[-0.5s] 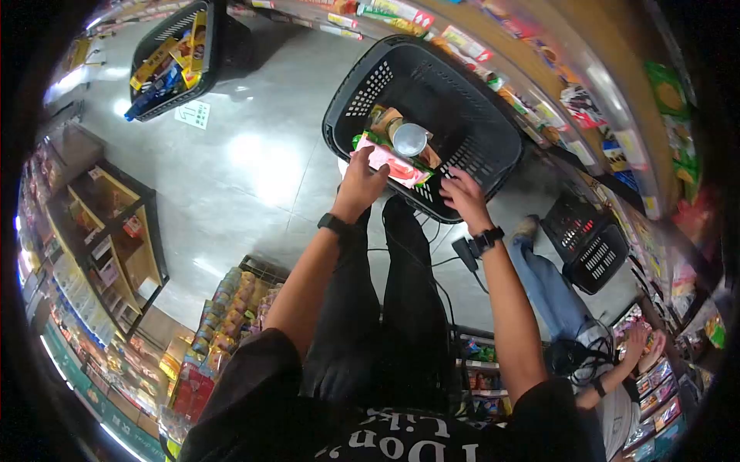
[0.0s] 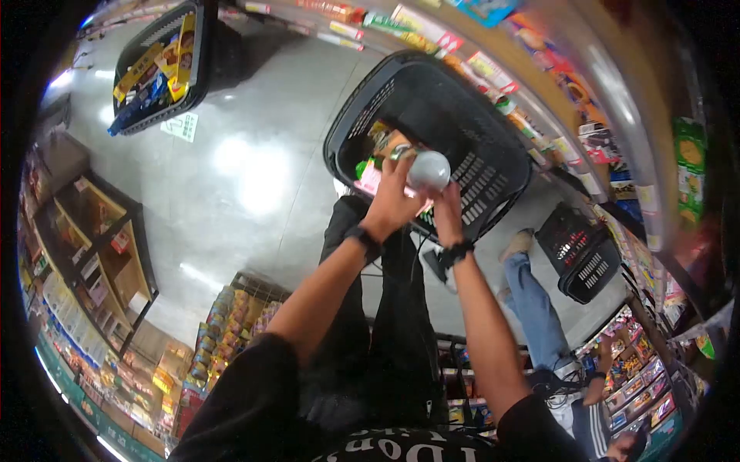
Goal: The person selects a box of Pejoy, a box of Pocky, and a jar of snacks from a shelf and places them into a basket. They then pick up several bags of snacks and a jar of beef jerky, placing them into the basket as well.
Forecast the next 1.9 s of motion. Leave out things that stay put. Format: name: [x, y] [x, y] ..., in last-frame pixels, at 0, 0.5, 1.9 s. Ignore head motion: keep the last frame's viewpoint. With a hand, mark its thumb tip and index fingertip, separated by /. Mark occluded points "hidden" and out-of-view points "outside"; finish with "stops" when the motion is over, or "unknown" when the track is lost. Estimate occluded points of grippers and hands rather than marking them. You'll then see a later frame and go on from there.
green snack jar with silver lid: [424, 172] [599, 461] hidden
left hand: [427, 190]/[414, 154] outside unknown
right hand: [429, 185]/[431, 178] [526, 460]/[610, 413] unknown

